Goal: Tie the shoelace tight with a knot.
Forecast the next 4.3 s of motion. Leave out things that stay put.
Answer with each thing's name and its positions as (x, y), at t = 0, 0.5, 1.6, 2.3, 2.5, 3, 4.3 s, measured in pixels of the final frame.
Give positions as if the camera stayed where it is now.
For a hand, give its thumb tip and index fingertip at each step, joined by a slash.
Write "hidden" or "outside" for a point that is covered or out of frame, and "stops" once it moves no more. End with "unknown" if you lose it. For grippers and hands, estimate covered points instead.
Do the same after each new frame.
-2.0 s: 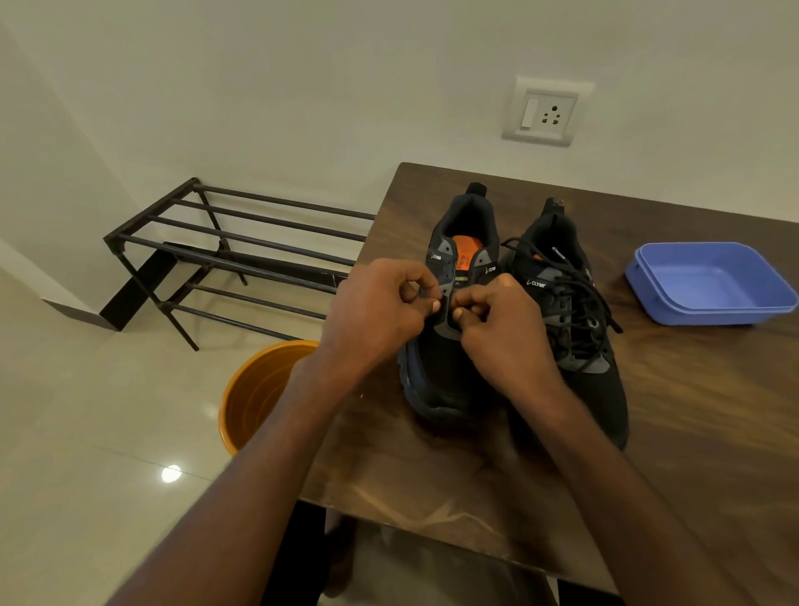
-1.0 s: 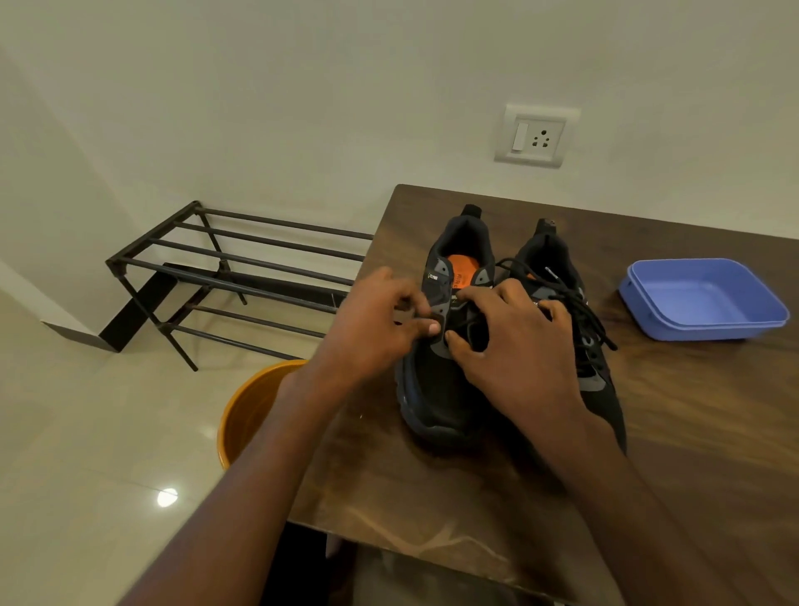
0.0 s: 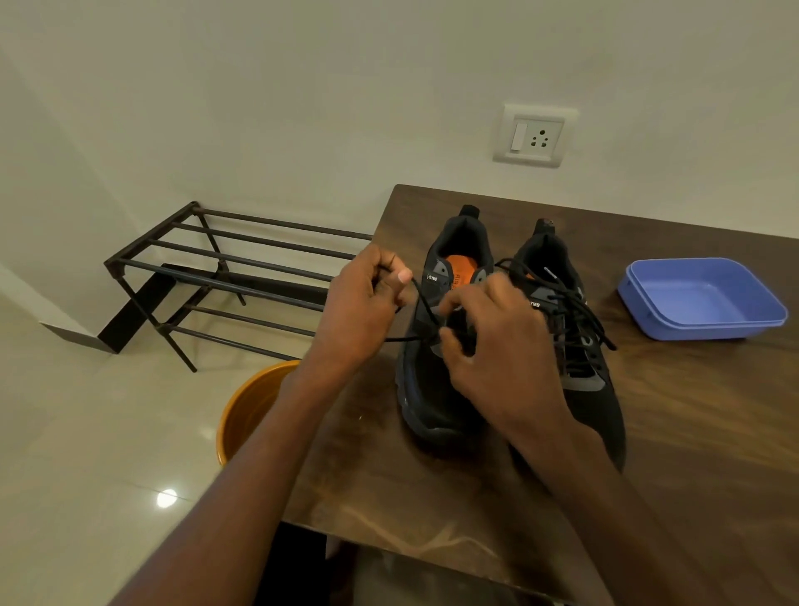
black shoelace: (424, 307) (419, 311) (491, 323) (505, 316) (477, 312) (482, 308) (475, 317)
black sneaker with orange insole: (446, 330) (445, 331) (465, 335) (465, 335) (465, 335) (465, 335) (457, 334)
left hand: (400, 271)/(406, 274) (401, 287)/(400, 286) (482, 326)/(467, 321) (492, 323)/(509, 315) (431, 313)/(437, 319) (470, 324)/(476, 310) (462, 317)/(474, 297)
right hand: (436, 336)/(440, 304) (422, 337)/(431, 322) (523, 315)/(532, 351) (521, 304)/(510, 310) (551, 297)/(544, 297) (513, 302)/(498, 294) (486, 308)/(499, 282)

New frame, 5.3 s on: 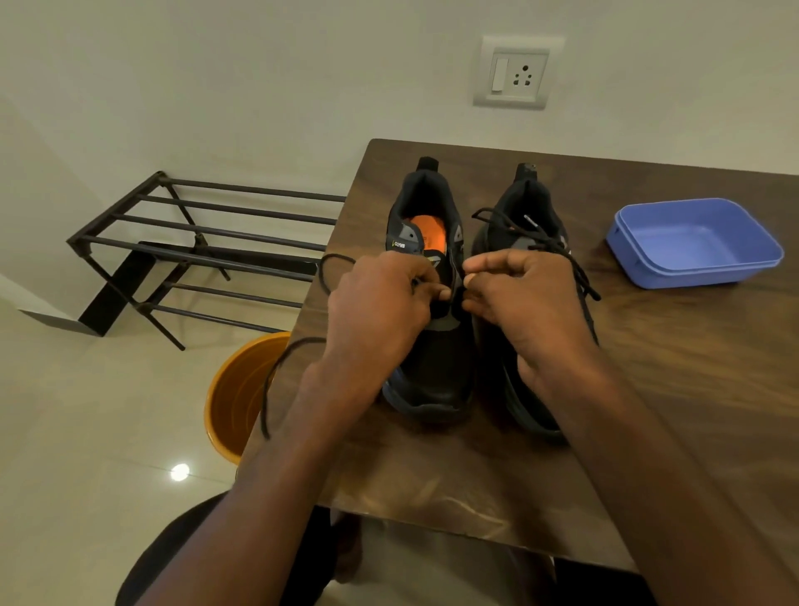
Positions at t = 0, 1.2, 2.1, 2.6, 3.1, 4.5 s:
left hand: (435, 280)/(441, 281) (399, 238)/(401, 238) (413, 286)/(420, 285) (409, 284)/(420, 286) (408, 288)/(416, 287) (420, 289)/(421, 290)
right hand: (470, 276)/(465, 263) (474, 288)/(465, 283) (505, 267)/(491, 262) (480, 285)/(473, 286) (484, 289)/(475, 283) (489, 288)/(469, 276)

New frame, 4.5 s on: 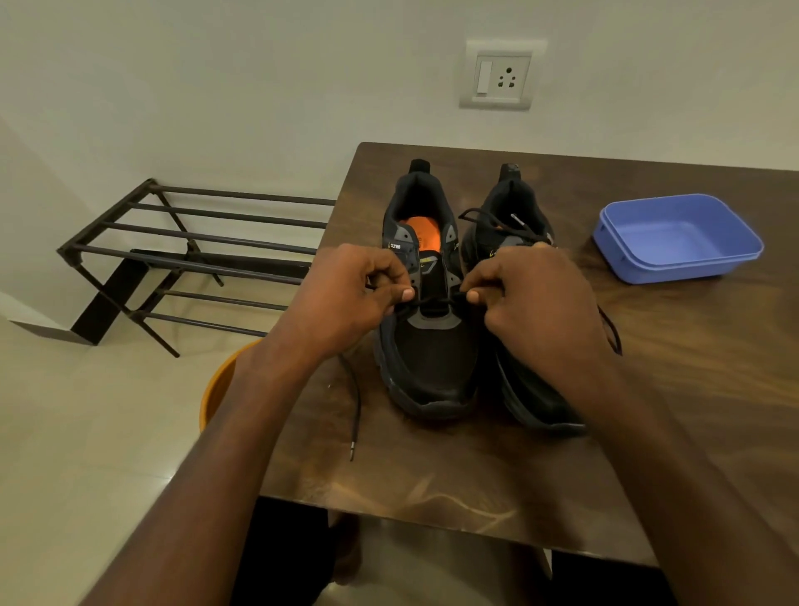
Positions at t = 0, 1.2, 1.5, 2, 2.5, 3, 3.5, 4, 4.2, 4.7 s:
black shoelace: (434, 301) (426, 246) (430, 242) (430, 253) (439, 242) (432, 268) (421, 272) (424, 277) (423, 278) (417, 282)
left hand: (409, 290)/(410, 291) (415, 237)/(420, 225) (391, 234)/(396, 230) (408, 242)/(406, 242) (417, 233)/(407, 245) (421, 268)/(400, 261) (412, 265)/(398, 289) (422, 275)/(399, 271) (423, 286)/(395, 270) (423, 286)/(404, 276)
right hand: (477, 287)/(457, 276) (442, 241)/(435, 234) (525, 237)/(532, 217) (449, 262)/(445, 222) (461, 240)/(444, 226) (457, 271)/(440, 265) (426, 276)/(418, 264) (419, 285)/(419, 278) (427, 285)/(432, 286) (421, 286)/(420, 284)

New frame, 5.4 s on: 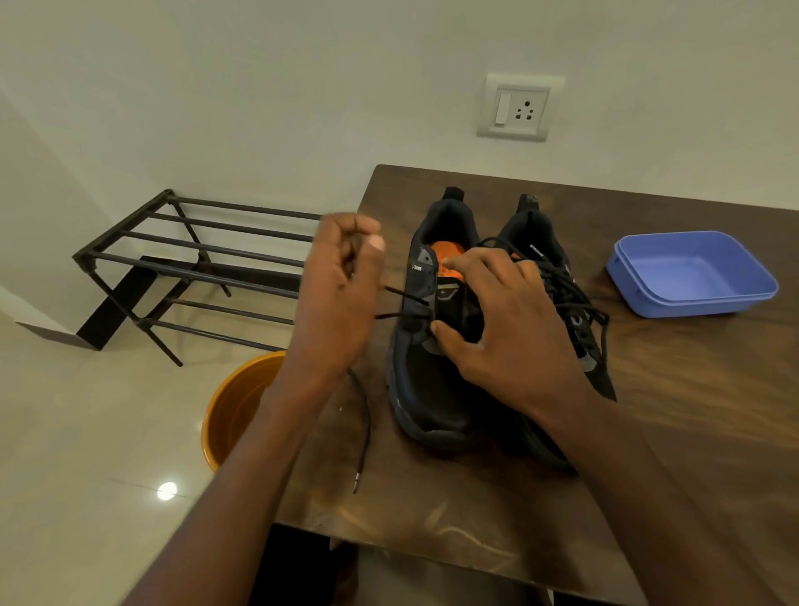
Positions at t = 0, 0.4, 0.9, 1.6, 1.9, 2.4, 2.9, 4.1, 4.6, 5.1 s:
black shoelace: (406, 297) (400, 269) (392, 261) (402, 286) (405, 298) (406, 295) (395, 275) (485, 280) (474, 295) (489, 286)
left hand: (378, 245)/(381, 235) (359, 227)/(381, 237) (350, 217)/(374, 230) (409, 282)/(416, 280) (425, 305)/(423, 301) (427, 301)/(421, 299) (370, 248)/(379, 248) (433, 297)/(423, 302) (466, 265)/(477, 266) (469, 289)/(481, 289)
right hand: (431, 325)/(446, 257) (425, 339)/(457, 252) (423, 336)/(455, 249) (423, 335)/(457, 249) (423, 335)/(457, 249) (424, 336)/(458, 248) (421, 339)/(435, 268) (597, 226)/(579, 214) (488, 281)/(474, 280) (514, 265)/(509, 266)

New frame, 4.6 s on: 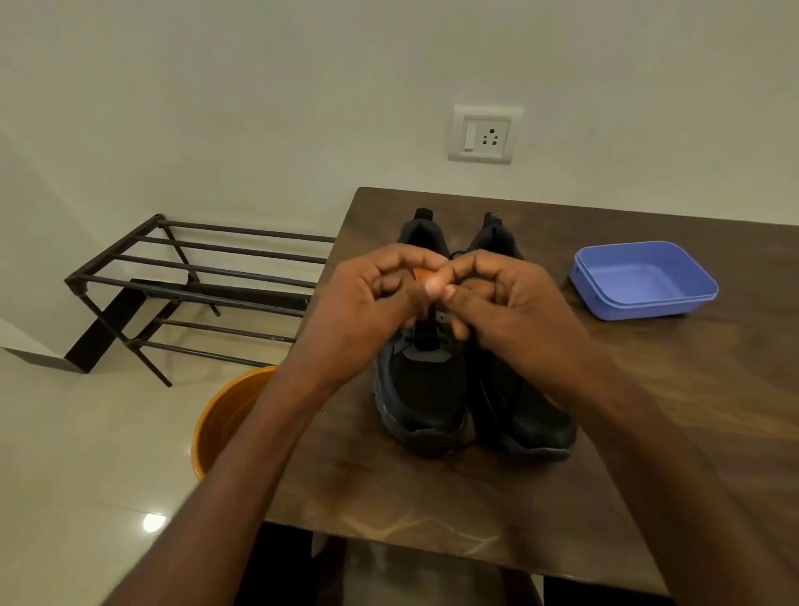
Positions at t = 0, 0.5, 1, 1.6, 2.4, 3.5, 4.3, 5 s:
black shoelace: (437, 300) (450, 292) (443, 297) (425, 300) (433, 316) (422, 320) (429, 317) (423, 322)
left hand: (429, 274)/(440, 275) (433, 295)/(445, 296) (443, 306)/(451, 291) (414, 299)/(422, 283) (420, 323)/(431, 310) (392, 288)/(410, 274) (390, 311)/(393, 312) (383, 310)/(391, 312)
right hand: (447, 288)/(436, 287) (469, 273)/(467, 275) (463, 284)/(451, 280) (455, 312)/(433, 286) (451, 307)/(432, 293) (443, 318)/(439, 313) (520, 264)/(515, 263) (471, 286)/(484, 261)

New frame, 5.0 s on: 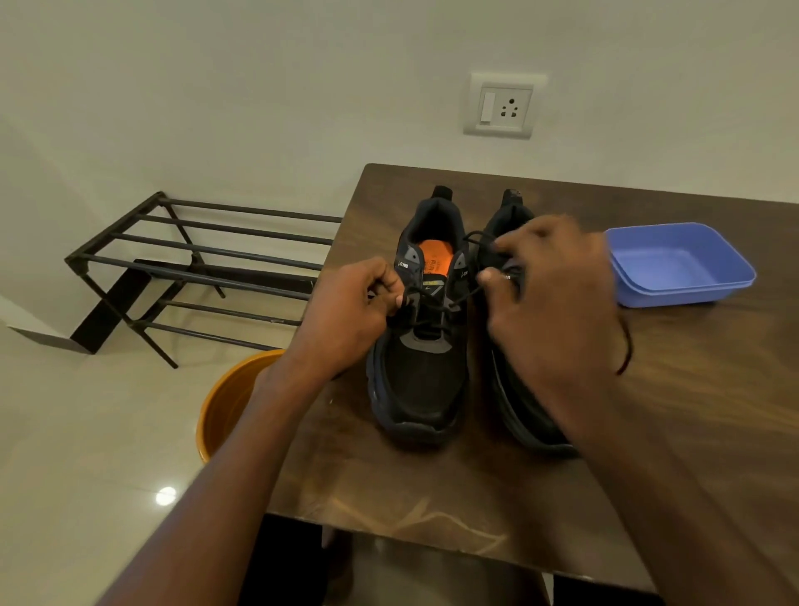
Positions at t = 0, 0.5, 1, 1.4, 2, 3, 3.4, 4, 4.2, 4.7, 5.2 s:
black shoelace: (437, 307) (438, 309) (441, 298) (475, 251) (461, 262) (452, 268) (439, 290) (428, 291) (428, 291) (425, 292) (425, 299)
left hand: (394, 294)/(403, 296) (405, 299)/(409, 299) (416, 274)/(408, 271) (448, 248)/(465, 243) (413, 255)/(427, 259) (442, 290)/(414, 271) (430, 282)/(412, 283) (420, 289)/(413, 285) (422, 291)/(414, 286) (407, 296)/(410, 277) (409, 295)/(411, 282)
right hand: (490, 269)/(506, 242) (465, 293)/(474, 265) (459, 289)/(451, 284) (539, 213)/(542, 196) (508, 267)/(503, 264) (462, 262)/(454, 243) (441, 290)/(440, 285) (425, 290)/(423, 283) (426, 293)/(422, 284) (437, 289)/(426, 277) (433, 294)/(428, 289)

